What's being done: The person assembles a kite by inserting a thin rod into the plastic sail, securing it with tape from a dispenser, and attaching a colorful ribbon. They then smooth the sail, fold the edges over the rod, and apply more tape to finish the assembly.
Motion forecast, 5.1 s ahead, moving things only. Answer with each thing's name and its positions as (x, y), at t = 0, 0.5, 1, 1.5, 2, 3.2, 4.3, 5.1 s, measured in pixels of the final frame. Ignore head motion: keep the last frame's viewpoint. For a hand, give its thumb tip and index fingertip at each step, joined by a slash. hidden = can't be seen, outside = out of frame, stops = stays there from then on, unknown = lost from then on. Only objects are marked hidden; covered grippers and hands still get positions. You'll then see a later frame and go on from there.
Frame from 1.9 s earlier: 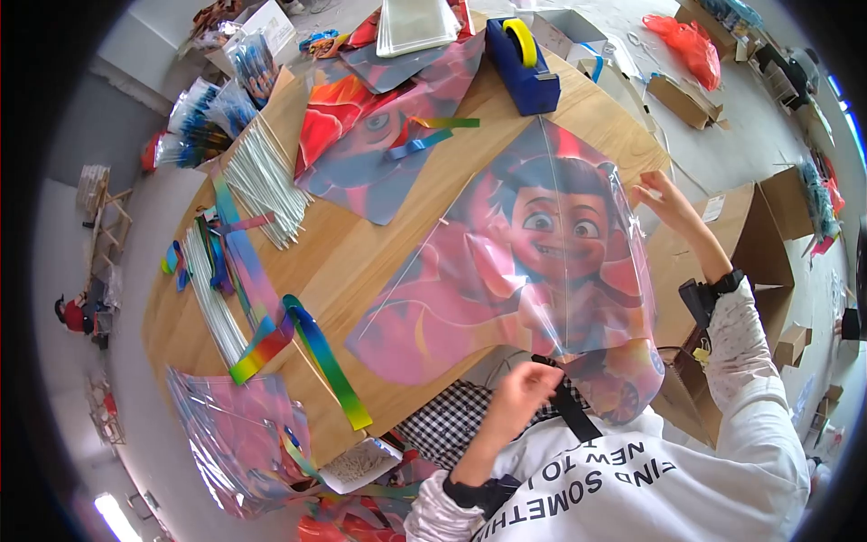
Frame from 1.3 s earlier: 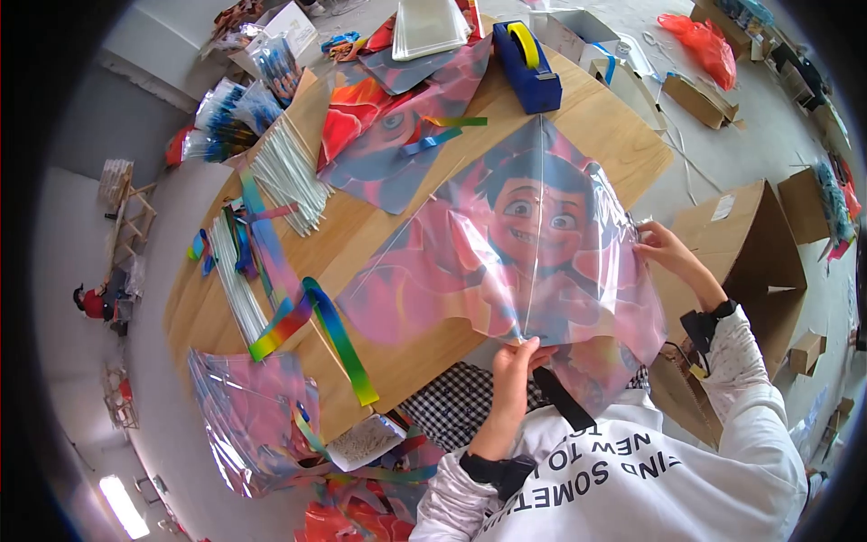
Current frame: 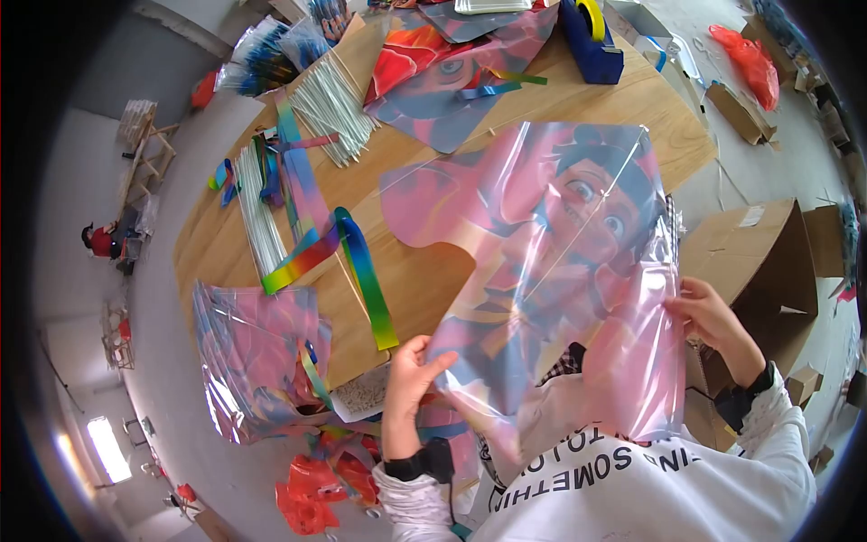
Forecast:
pink cartoon-printed kite sail: (555, 257) (560, 274) (560, 254) (560, 253) (571, 235) (555, 234) (544, 239) (544, 239)
thin white rod with connector: (456, 144) (456, 144) (456, 144) (456, 144) (456, 144) (462, 144) (474, 176) (469, 183)
left hand: (456, 353)/(447, 340) (444, 314)/(428, 300) (478, 239)/(447, 197) (459, 240)/(424, 201) (551, 175)/(542, 139) (414, 176)/(408, 175) (432, 213)/(424, 214) (483, 229)/(474, 199)
right hand: (669, 298)/(664, 289) (700, 317)/(704, 296) (686, 265)/(673, 228) (507, 206)/(504, 165) (560, 167)/(557, 136) (569, 146)/(561, 121) (516, 169)/(511, 157) (518, 159)/(513, 157)

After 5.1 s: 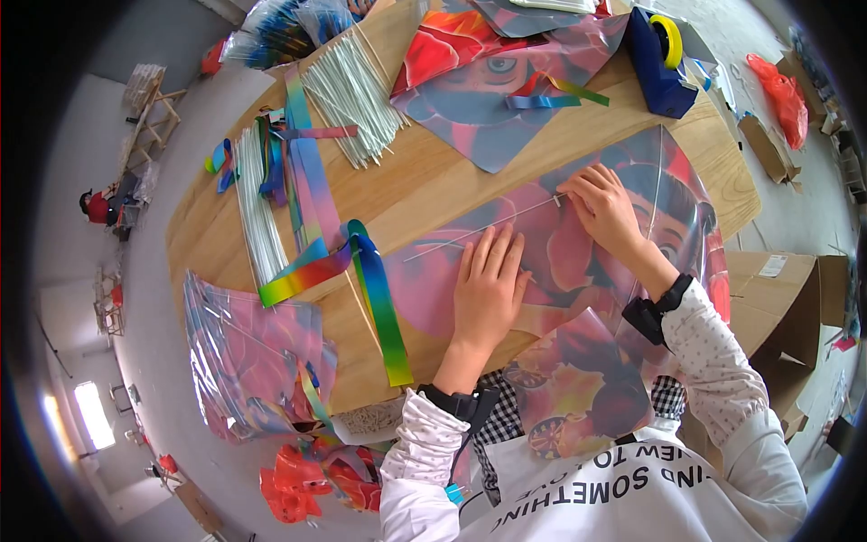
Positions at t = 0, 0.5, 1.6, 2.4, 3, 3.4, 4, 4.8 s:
thin white rod with connector: (515, 215) (510, 204) (495, 212) (500, 209) (501, 210) (510, 207) (508, 207) (500, 212)
left hand: (524, 272)/(519, 236) (509, 250)/(508, 215) (499, 245)/(486, 220) stops
right hand: (573, 195)/(568, 192) (571, 180)/(566, 178) (555, 186)/(545, 180) (552, 198)/(548, 182) (549, 200)/(546, 180) (549, 243)/(544, 199) stops

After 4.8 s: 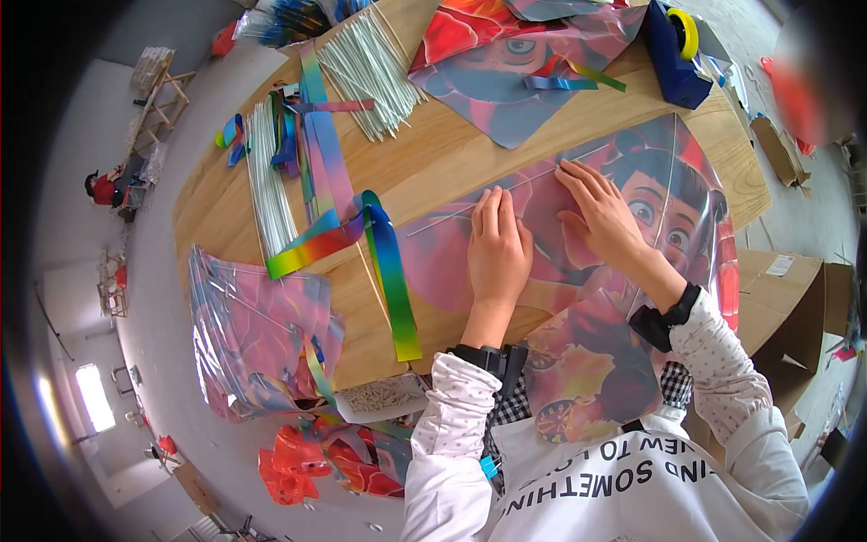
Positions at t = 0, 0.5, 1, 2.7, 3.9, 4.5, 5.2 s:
strip of clear tape: hidden hidden hidden hidden hidden (697, 73) (754, 139)
left hand: (515, 221)/(506, 193) (515, 220)/(505, 195) (517, 223)/(511, 193) (523, 225)/(512, 192) (606, 184)/(604, 145) (708, 117)/(700, 110) (695, 94)/(698, 84)
right hand: (564, 214)/(562, 171) (698, 264)/(703, 197) unknown

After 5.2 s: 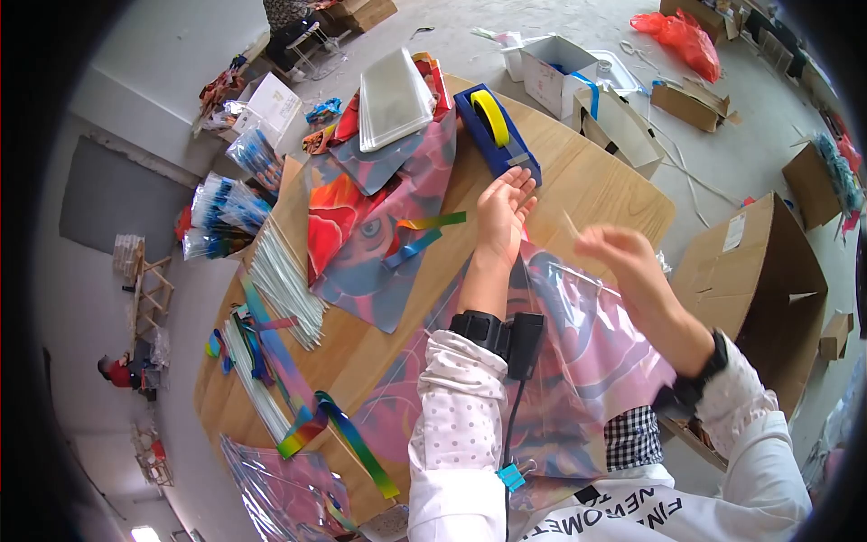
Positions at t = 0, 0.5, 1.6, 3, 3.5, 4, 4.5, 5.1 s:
strip of clear tape: (564, 220) (599, 278) (406, 397) (396, 363) stops
left hand: (514, 189)/(520, 167) (512, 159)/(530, 161) (296, 468)/(280, 448) (349, 432)/(349, 431) (347, 430)/(349, 430) (344, 427)/(346, 426) stops
right hand: (581, 241)/(581, 253) (639, 400)/(645, 409) (590, 341)/(582, 326) (460, 271)/(455, 262) (461, 272)/(456, 265) (461, 272)/(457, 264) (463, 267)/(461, 256) (462, 275)/(459, 259)

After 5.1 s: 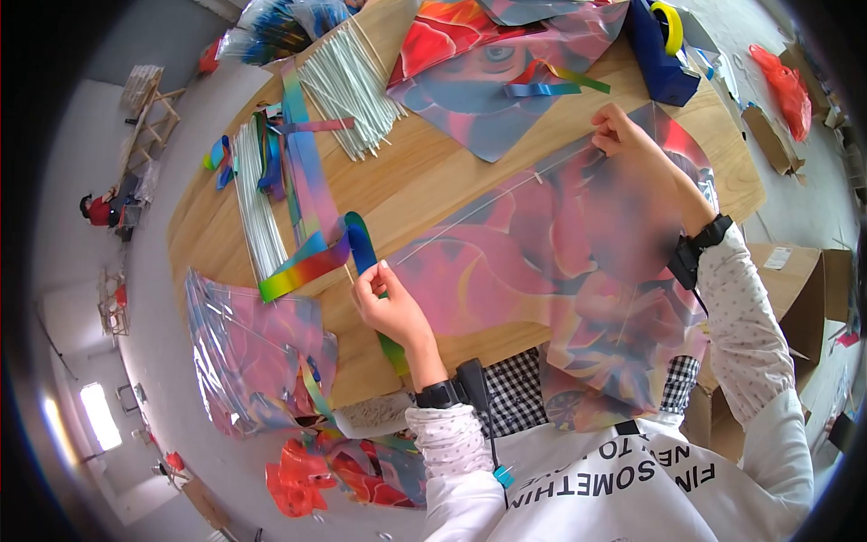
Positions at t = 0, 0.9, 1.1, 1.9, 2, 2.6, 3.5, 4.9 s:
left hand: (382, 264)/(381, 268) (389, 266)/(387, 269) (388, 265)/(387, 269) (388, 263)/(386, 267) (387, 263)/(386, 267) (391, 263)/(390, 267) (390, 264)/(389, 269) (464, 272)/(419, 245)
right hand: (594, 139)/(596, 123) (596, 140)/(599, 122) (595, 141)/(599, 122) (595, 140)/(599, 122) (595, 141)/(598, 123) (593, 139)/(598, 121) (594, 141)/(603, 128) (542, 213)/(521, 187)

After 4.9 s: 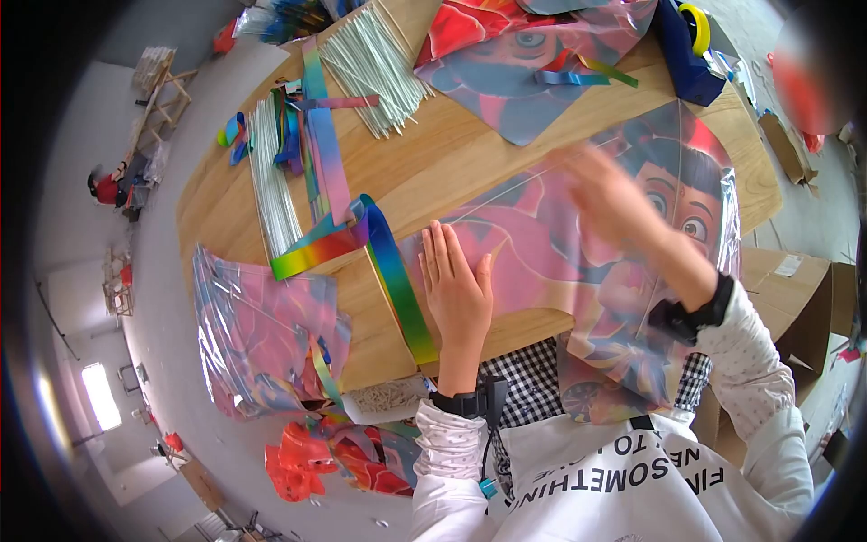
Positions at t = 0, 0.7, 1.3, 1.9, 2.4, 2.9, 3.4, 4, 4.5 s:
pink cartoon-printed kite sail: (596, 264) (602, 254) (613, 248) (617, 246) (626, 259) (622, 260) (615, 265) stops
thin white rod with connector: (512, 188) (512, 188) (512, 188) (512, 188) (512, 188) (512, 188) (602, 156) (597, 151) (601, 146)
left hand: (488, 256)/(444, 225) (466, 262)/(425, 238) (599, 207)/(568, 163) (577, 212)/(546, 172) (590, 232)/(564, 188) (619, 204)/(602, 169) (611, 156)/(609, 151) (614, 151)/(602, 153) (616, 150)/(606, 150)
right hand: (574, 198)/(554, 171) (590, 192)/(556, 172) (605, 182)/(575, 158) (672, 159)/(652, 128) (631, 213)/(620, 172) (641, 166)/(638, 143) (638, 161)/(638, 138) (635, 146)/(635, 133) (620, 141)/(640, 133)

